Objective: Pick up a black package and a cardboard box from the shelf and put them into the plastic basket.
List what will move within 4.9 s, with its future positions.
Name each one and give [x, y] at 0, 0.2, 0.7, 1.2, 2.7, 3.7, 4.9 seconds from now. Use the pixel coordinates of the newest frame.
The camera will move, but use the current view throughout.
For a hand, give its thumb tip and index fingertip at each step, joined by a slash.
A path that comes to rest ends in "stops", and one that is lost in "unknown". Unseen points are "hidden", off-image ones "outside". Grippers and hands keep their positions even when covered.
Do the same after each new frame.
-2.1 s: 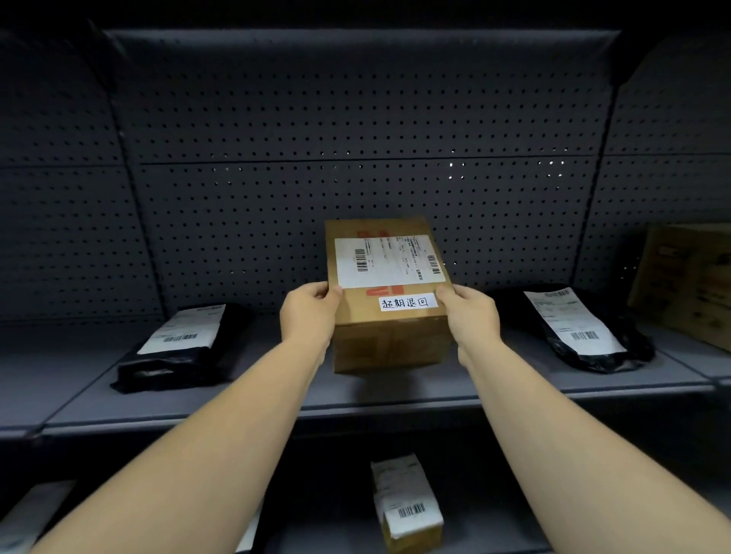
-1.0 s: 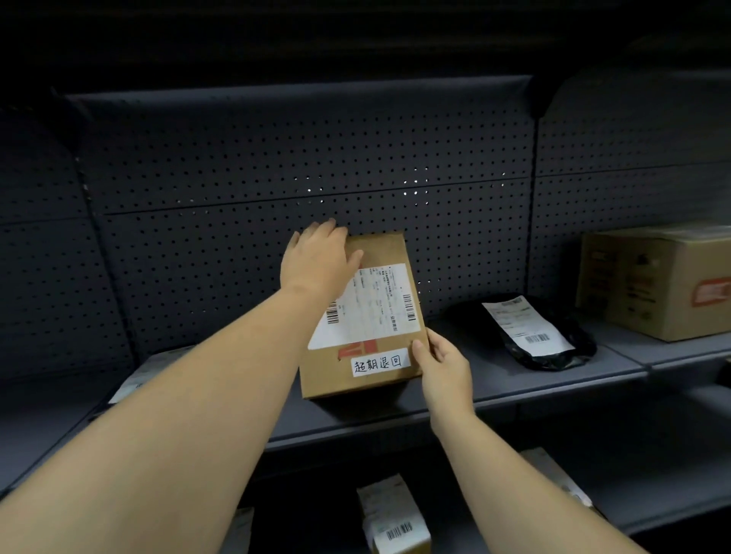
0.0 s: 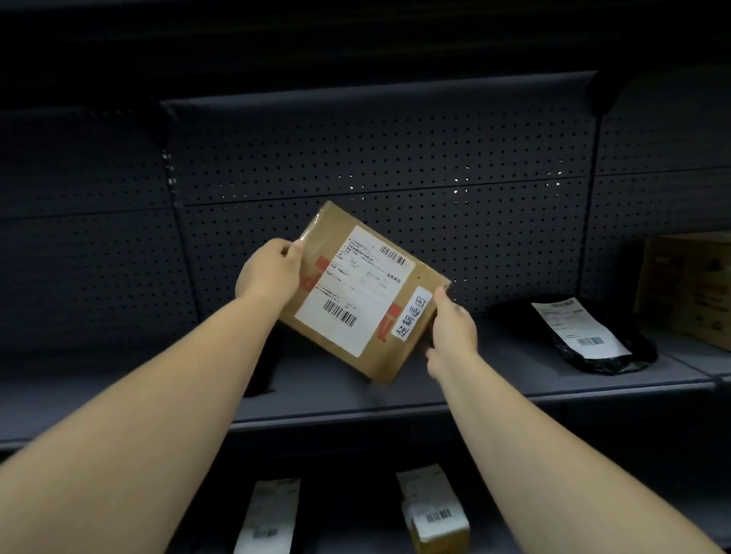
small cardboard box with white labels: [361, 291] [346, 290] [328, 317] [315, 319] outside outside outside
left hand: [290, 237]/[294, 253] [255, 260]/[265, 270] [235, 311]/[242, 317] [217, 314]/[224, 323] outside outside outside
right hand: [436, 288]/[424, 300] [424, 276]/[419, 268] [415, 296]/[409, 284] [412, 298]/[402, 289] outside outside outside

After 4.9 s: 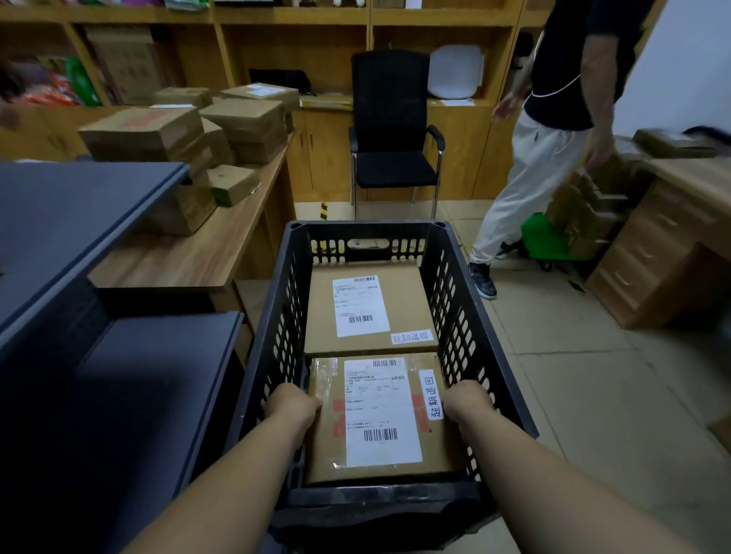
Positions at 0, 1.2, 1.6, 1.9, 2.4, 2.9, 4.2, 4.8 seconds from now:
small cardboard box with white labels: [382, 416] [372, 420] [365, 431] [365, 431] [365, 431] hidden hidden hidden
left hand: [322, 397]/[315, 408] [305, 407]/[302, 412] [321, 358]/[312, 362] [274, 345]/[268, 339] [169, 384]/[157, 378] outside unknown
right hand: [447, 394]/[443, 403] [432, 398]/[431, 400] [413, 358]/[406, 356] [372, 341]/[366, 334] [294, 337]/[290, 335] [139, 531]/[147, 493] unknown

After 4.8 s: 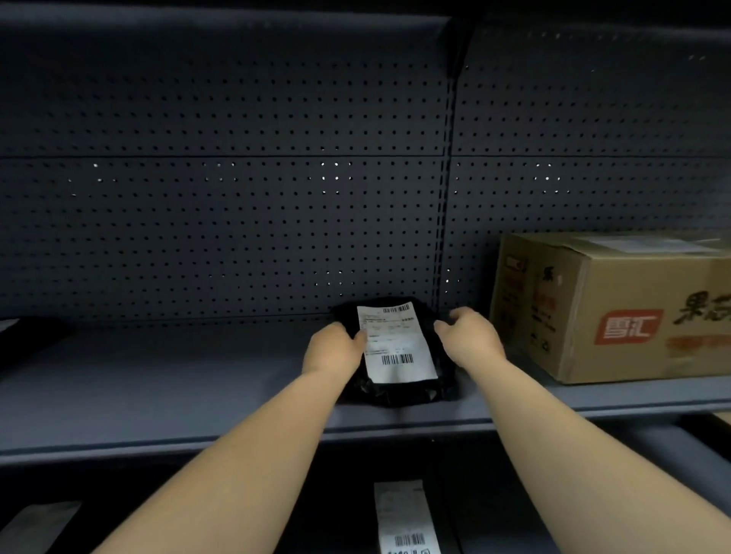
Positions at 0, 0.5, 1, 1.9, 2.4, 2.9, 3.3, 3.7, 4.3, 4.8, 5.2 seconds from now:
black plastic package with shipping label: [395, 350] [395, 350] [393, 317] [384, 316] [384, 350] [382, 356] [389, 332] stops
large cardboard box with red logo: [623, 306] [623, 306] [623, 306] [623, 306] [623, 306] [623, 306] [623, 306] [623, 306] [623, 306] [623, 306] [640, 311]
left hand: [361, 326]/[345, 334] [355, 313]/[358, 330] [353, 287]/[359, 293] [345, 295]/[352, 296] [353, 329]/[349, 335] [348, 323]/[344, 336] [357, 315]/[337, 316] [393, 329]/[372, 331] [535, 304]/[501, 313] [564, 232]/[524, 242] [562, 227]/[521, 244]
right hand: [436, 318]/[451, 312] [413, 317]/[419, 328] [425, 287]/[417, 291] [417, 295]/[414, 293] [412, 329]/[418, 334] [417, 320]/[419, 327] [421, 320]/[427, 314] [470, 338]/[474, 330] [641, 324]/[641, 323] outside outside

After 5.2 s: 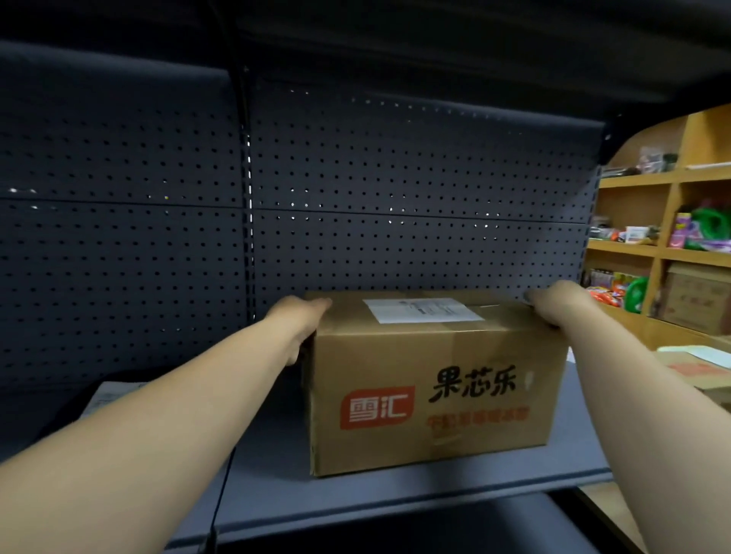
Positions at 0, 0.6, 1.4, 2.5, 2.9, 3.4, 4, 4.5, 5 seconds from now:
large cardboard box with red logo: [434, 379] [422, 344] [400, 329] [397, 331] [408, 368] [405, 382] [404, 373] stops
left hand: [333, 292]/[310, 307] [317, 275]/[295, 286] [282, 319]/[267, 310] [275, 304]/[266, 305] [287, 283]/[281, 306] [285, 283]/[295, 309] [263, 280]/[248, 292] [122, 347]/[110, 350] outside
right hand: [526, 292]/[544, 303] [545, 281]/[539, 304] [538, 324]/[541, 334] [539, 305]/[541, 320] [527, 303]/[530, 313] [529, 295]/[530, 313] [507, 277]/[514, 288] [287, 321]/[305, 313] outside

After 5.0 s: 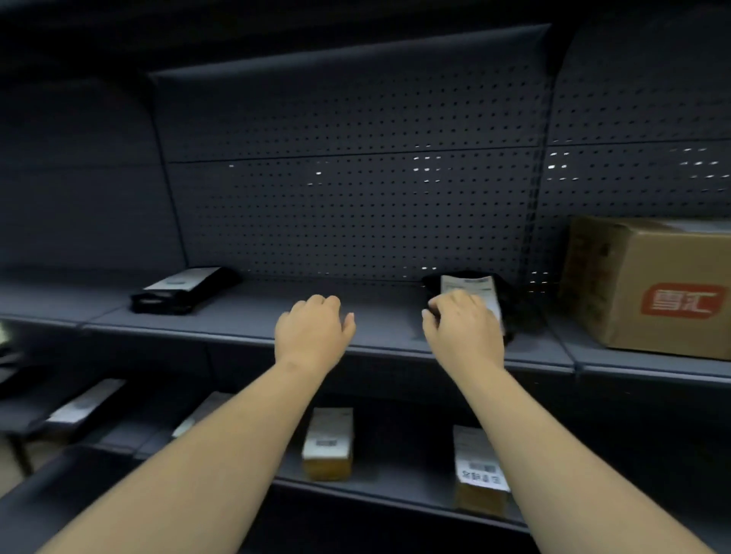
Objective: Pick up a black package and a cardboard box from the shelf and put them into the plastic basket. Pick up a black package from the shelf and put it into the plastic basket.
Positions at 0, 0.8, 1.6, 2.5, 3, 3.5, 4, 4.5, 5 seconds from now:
left hand: [356, 306]/[340, 301] outside outside outside outside outside outside outside outside
right hand: [435, 303]/[439, 298] [87, 412]/[102, 397] outside outside outside outside outside outside outside/[2, 398]

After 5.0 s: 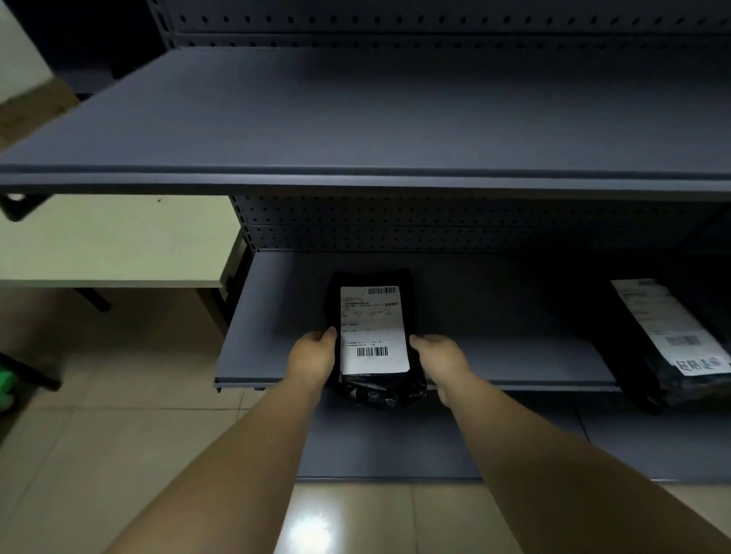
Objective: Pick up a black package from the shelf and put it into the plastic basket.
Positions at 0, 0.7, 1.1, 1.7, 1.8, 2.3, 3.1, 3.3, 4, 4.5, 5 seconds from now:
left hand: [329, 326]/[329, 337] [328, 324]/[338, 323] [328, 330]/[331, 323] [342, 332]/[339, 327] [340, 333]/[337, 329] [338, 331]/[343, 332] [345, 314]/[331, 311] [383, 314]/[367, 304] [615, 348]/[578, 339] [701, 359]/[658, 356] [663, 347]/[625, 347]
right hand: [412, 336]/[418, 340] [399, 323]/[390, 325] [402, 335]/[408, 325] [411, 331]/[418, 324] [407, 333]/[412, 329] [400, 331]/[410, 341] [456, 323]/[452, 327] [486, 328]/[482, 327] [713, 360]/[699, 350] outside outside

